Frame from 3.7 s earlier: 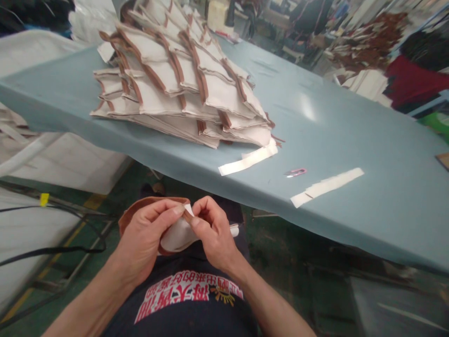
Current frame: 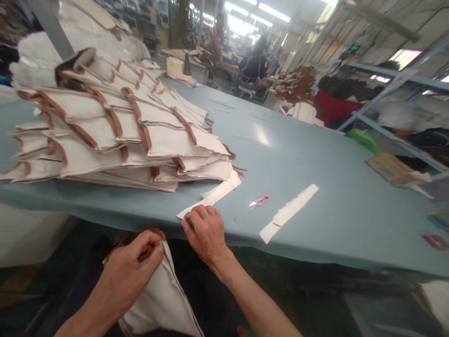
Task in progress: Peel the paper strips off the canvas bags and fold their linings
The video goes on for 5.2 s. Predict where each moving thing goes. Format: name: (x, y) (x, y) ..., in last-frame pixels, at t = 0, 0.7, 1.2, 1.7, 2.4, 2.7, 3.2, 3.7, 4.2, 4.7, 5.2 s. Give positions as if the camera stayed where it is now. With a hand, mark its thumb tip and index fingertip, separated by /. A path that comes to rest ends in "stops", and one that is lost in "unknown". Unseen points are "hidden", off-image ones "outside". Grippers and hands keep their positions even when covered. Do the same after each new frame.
cream canvas bag with brown lining: (156, 298) (165, 281) (168, 281) (173, 270) (170, 276) (173, 284) (169, 282) (174, 280) (175, 280) (165, 305) outside
white paper strip: (210, 198) (210, 198) (213, 197) (214, 196) (200, 205) (202, 201) (226, 191) (256, 177) (289, 161) (163, 277) (119, 332)
left hand: (163, 244)/(160, 252) (169, 236)/(169, 231) (173, 234)/(175, 227) (180, 232)/(185, 216) (176, 234)/(186, 222) (183, 234)/(192, 213) (181, 231)/(189, 209) (181, 230)/(187, 211) (183, 230)/(189, 209) (184, 261)/(181, 255) (129, 328)/(154, 265)
right hand: (183, 219)/(185, 221) (182, 223)/(184, 219) (190, 214)/(189, 221) (191, 214)/(190, 220) (202, 200)/(199, 207) (204, 198)/(203, 205) (267, 166)/(260, 167) unknown

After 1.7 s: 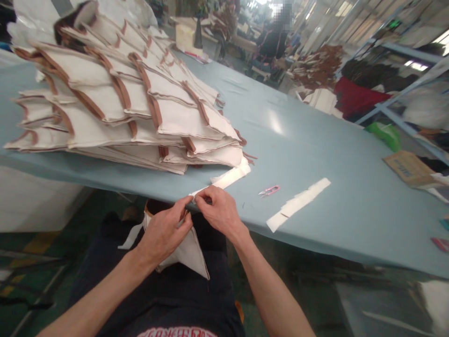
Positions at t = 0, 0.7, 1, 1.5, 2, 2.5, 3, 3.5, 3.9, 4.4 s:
cream canvas bag with brown lining: (179, 248) (176, 253) (178, 261) (175, 259) (179, 257) (181, 257) (172, 278) (127, 332) outside outside
white paper strip: (222, 182) (207, 189) (209, 185) (232, 178) (266, 165) (304, 150) (179, 253) (134, 298) (146, 306) (131, 306)
left hand: (186, 214)/(192, 199) (182, 215)/(192, 205) (189, 216)/(198, 196) (187, 213)/(195, 193) (187, 212)/(193, 194) (190, 212)/(195, 192) (190, 241)/(187, 235) (141, 299)/(163, 243) outside/(146, 323) (141, 309)/(151, 328)
right hand: (198, 198)/(197, 203) (210, 184)/(206, 192) (212, 182)/(211, 189) (279, 154)/(272, 154) unknown

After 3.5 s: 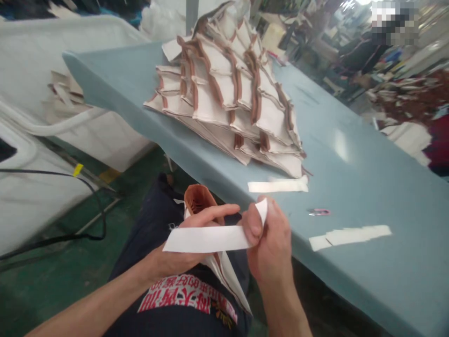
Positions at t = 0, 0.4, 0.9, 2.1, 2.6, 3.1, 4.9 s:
cream canvas bag with brown lining: (213, 257) (227, 281) (225, 282) (191, 264) (189, 259) (203, 245) (199, 241)
white paper strip: (217, 239) (226, 249) (216, 243) (208, 242) (208, 247) (223, 278) (216, 248)
left hand: (229, 241)/(236, 210) (232, 258)/(229, 258) (228, 248)/(223, 265) unknown
right hand: (266, 192)/(264, 223) (268, 211)/(264, 236) (240, 244)/(236, 233) (211, 229)/(210, 240) (209, 230)/(207, 242) (219, 267)/(228, 283) (211, 241)/(219, 252)

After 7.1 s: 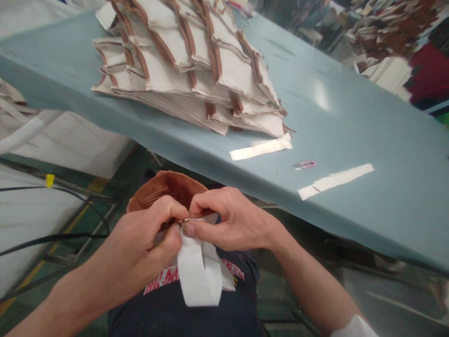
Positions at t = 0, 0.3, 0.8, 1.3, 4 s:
cream canvas bag with brown lining: (179, 215) (184, 222) (192, 236) (190, 232) (159, 236)
white paper strip: (196, 276) (195, 282) (196, 288) (207, 288) hidden
left hand: (169, 221)/(182, 229) (172, 223)/(189, 225) (173, 222)/(190, 225) (179, 229)/(187, 244) (209, 286)/(175, 306)
right hand: (181, 230)/(205, 228) (188, 230)/(198, 229) (176, 215)/(196, 231) (212, 235)/(206, 247) (189, 292)/(217, 261)

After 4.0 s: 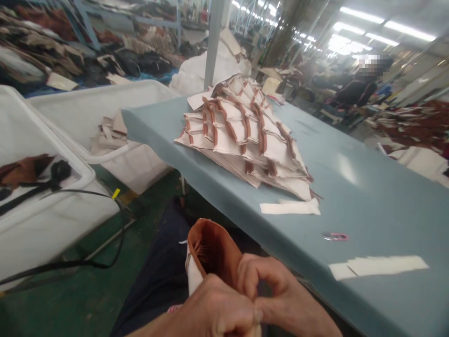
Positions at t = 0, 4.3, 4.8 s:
cream canvas bag with brown lining: (210, 267) (254, 242) (234, 250)
right hand: (247, 329)/(256, 313) (288, 240)/(275, 250) (239, 242)/(239, 253)

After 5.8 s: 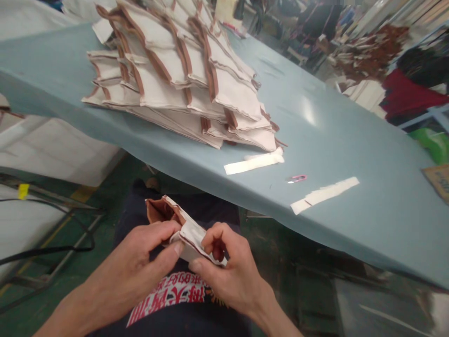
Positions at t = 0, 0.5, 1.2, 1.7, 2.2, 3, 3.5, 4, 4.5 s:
cream canvas bag with brown lining: (184, 239) (180, 249) (174, 247) (160, 254) (171, 247) (179, 243) (179, 232) (197, 228) (200, 217)
white paper strip: (193, 232) (179, 233) (179, 233) (170, 234) (181, 230) (193, 227) hidden hidden hidden
left hand: (180, 241)/(174, 264) (171, 244)/(173, 263) (178, 238)/(170, 260) (162, 226)/(161, 250) (168, 226)/(171, 253) (179, 224)/(182, 248) (184, 217)/(182, 238) (196, 210)/(192, 231) (200, 199)/(195, 219)
right hand: (187, 256)/(202, 253) (170, 246)/(190, 248) (172, 245)/(187, 251) (171, 246)/(176, 258) (182, 242)/(180, 243) (187, 239)/(190, 244) (184, 234)/(193, 231) (231, 170)/(233, 168) (226, 176)/(231, 175)

